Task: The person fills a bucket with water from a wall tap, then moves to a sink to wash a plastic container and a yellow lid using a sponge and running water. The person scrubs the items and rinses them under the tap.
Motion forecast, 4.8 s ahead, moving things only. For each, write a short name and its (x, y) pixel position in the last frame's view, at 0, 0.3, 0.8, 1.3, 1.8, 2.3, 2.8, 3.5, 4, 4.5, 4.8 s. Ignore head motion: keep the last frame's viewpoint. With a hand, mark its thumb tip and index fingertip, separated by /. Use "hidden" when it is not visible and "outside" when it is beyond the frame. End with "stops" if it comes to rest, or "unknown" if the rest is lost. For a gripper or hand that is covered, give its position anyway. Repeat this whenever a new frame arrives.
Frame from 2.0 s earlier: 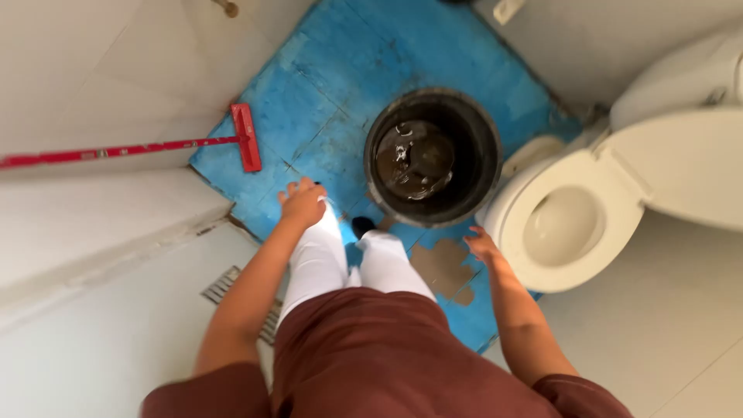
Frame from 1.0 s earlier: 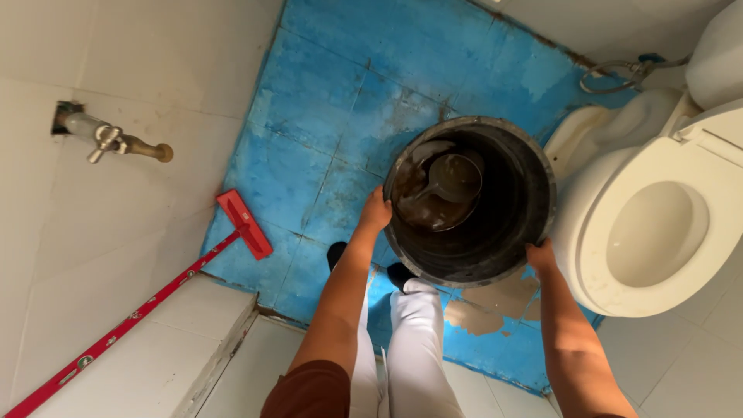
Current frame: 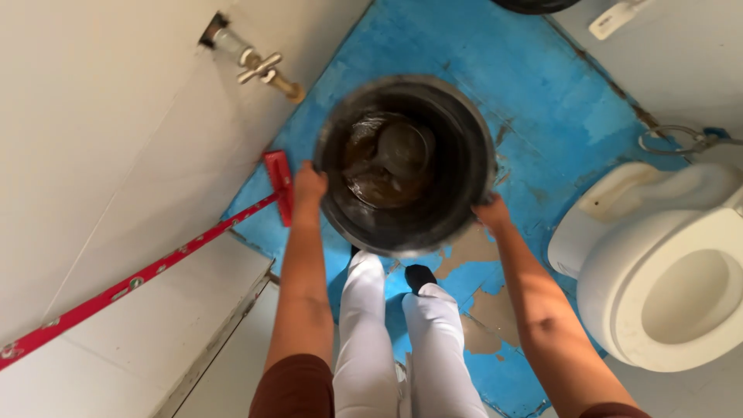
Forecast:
black plastic bucket: (404, 165) (364, 138) (352, 116) stops
red long-handled floor brush: (163, 265) (163, 265) (163, 265) (163, 265) (163, 265) outside (151, 299) stops
metal cross-shaped tap handle: (260, 69) (260, 69) (260, 69) (260, 69) (260, 69) (260, 69) (260, 69) (260, 69) (260, 69) (251, 46) (266, 33)
left hand: (323, 169)/(312, 162) (282, 173)/(263, 162) (297, 285)/(295, 288) (159, 331)/(141, 341) outside outside/(7, 414) (193, 231)/(183, 214) (191, 180)/(180, 133) (198, 186)/(157, 155) (259, 65)/(231, 41) (272, 27)/(249, 40)
right hand: (467, 203)/(482, 189) (449, 166)/(456, 146) (409, 152)/(404, 141) (331, 161)/(323, 143) (261, 164)/(245, 134) (351, 172)/(350, 157) (416, 205)/(415, 160) (393, 207)/(371, 160) (438, 127)/(436, 93) (450, 186)/(441, 174) (486, 187)/(478, 180)

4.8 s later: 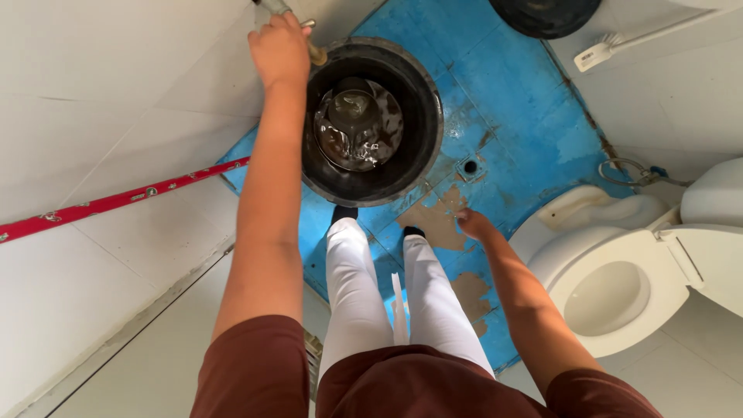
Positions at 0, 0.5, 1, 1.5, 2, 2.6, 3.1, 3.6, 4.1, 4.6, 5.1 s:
metal cross-shaped tap handle: (298, 28) (321, 39) (327, 46) (335, 33) (311, 41) (311, 41) (311, 41) (290, 71) (279, 75) (274, 80) (255, 86)
left hand: (308, 22)/(285, 26) (305, 29)/(330, 52) (312, 70)/(337, 29) (343, 41)/(344, 29) (333, 173)/(337, 146) (271, 209)/(272, 198) (253, 119)/(262, 92) (265, 84)/(284, 68) (265, 74)/(269, 74) (296, 91)/(267, 66) (289, 94)/(260, 66)
right hand: (459, 217)/(453, 210) (442, 214)/(436, 205) (450, 229)/(446, 220) (451, 229)/(445, 221) (448, 220)/(444, 212) (402, 236)/(409, 214) (403, 256)/(406, 248) (375, 251)/(374, 232) (380, 276)/(380, 267) (365, 259)/(366, 243) (373, 239)/(365, 203)

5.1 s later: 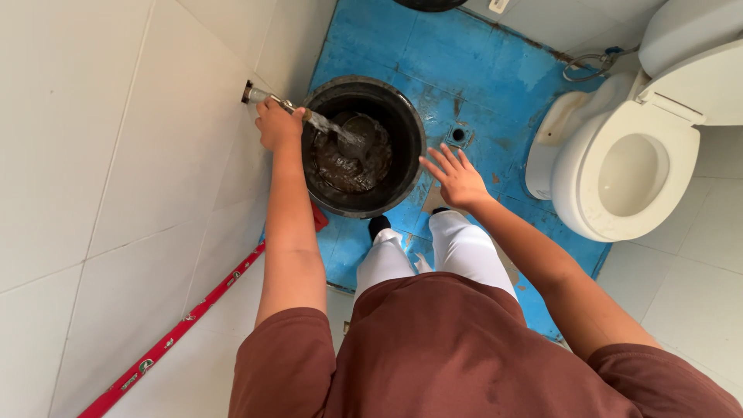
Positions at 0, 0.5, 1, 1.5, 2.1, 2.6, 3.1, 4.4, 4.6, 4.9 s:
red long-handled floor brush: (203, 307) (203, 307) (203, 307) (203, 307) (357, 391) (466, 388) outside (586, 159) (609, 171) (608, 237)
metal cross-shaped tap handle: (286, 107) (389, 196) stops
left hand: (304, 108)/(269, 100) (359, 190)/(347, 158) (375, 242)/(353, 217) (203, 405)/outside (369, 381)/(364, 373) (505, 373)/(481, 366) (658, 353)/(661, 304) (433, 223)/(446, 207) (418, 219)/(430, 203) (448, 202)/(462, 190)
right hand: (444, 184)/(419, 157) (460, 205)/(441, 171) (474, 214)/(470, 172) (480, 213)/(469, 180) (490, 240)/(478, 215) outside outside (564, 211)/(570, 205) (595, 222)/(608, 228) (604, 338)/(604, 338)

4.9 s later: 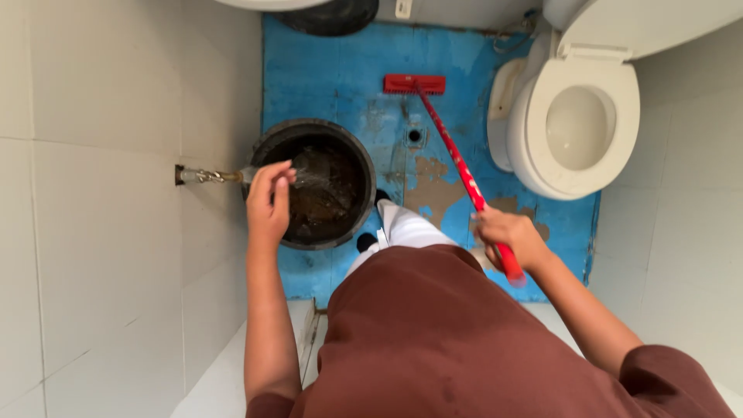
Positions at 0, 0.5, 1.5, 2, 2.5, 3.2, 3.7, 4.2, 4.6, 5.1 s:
red long-handled floor brush: (456, 157) (464, 119) outside outside outside outside outside stops
left hand: (279, 177)/(289, 163) (296, 175)/(307, 162) (268, 78)/(275, 58) (202, 70)/(199, 49) (216, 25)/outside outside outside outside outside outside
right hand: (476, 244)/(483, 244) (473, 192)/(481, 194) outside outside unknown

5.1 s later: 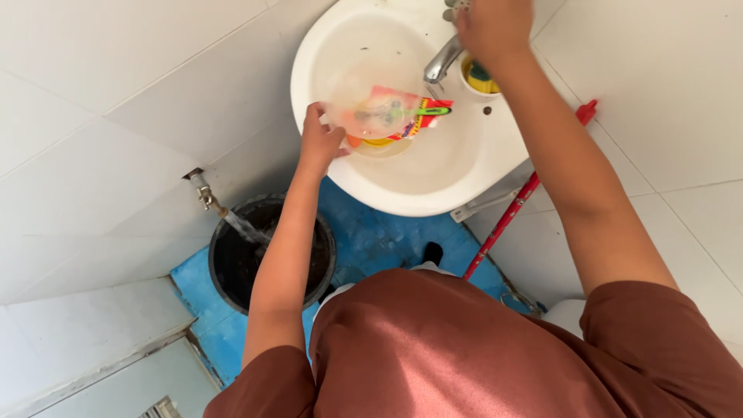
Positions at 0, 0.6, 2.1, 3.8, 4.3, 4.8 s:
empty clear plastic container: (374, 81) (349, 97) (383, 128) (395, 117) (395, 126) (404, 133)
clear tub holding colourful packets and a brush: (381, 120) (361, 112) (399, 3) stops
left hand: (339, 130)/(334, 112) (295, 110)/(289, 85) (327, 112)/(338, 117) (347, 110)/(353, 112) (347, 117)/(356, 118) (358, 116)/(364, 122)

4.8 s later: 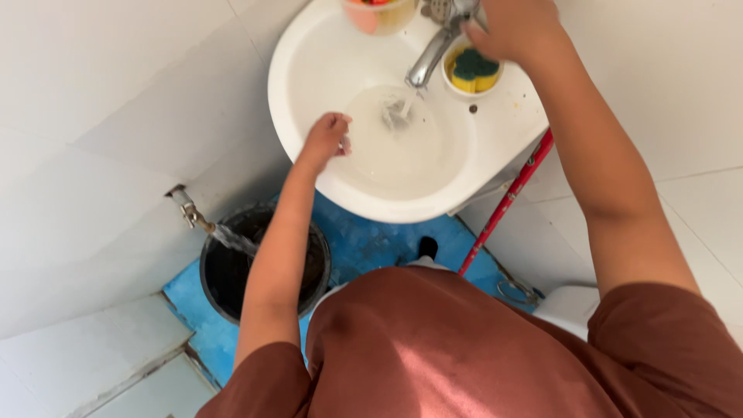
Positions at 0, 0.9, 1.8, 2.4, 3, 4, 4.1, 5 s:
empty clear plastic container: (392, 131) (397, 126) (390, 153) (390, 153) (390, 153) (397, 139) (395, 116) (384, 119)
yellow and green sponge: (474, 69) (497, 35) (404, 102) (401, 107) (418, 110) (468, 55) (467, 50) (400, 94)
left hand: (344, 118)/(350, 122) (352, 106)/(353, 115) (399, 79)/(401, 79) (361, 91)/(375, 86) (402, 102)/(411, 101) (369, 109)/(366, 112) (365, 94)/(363, 100) (349, 117)/(350, 93)

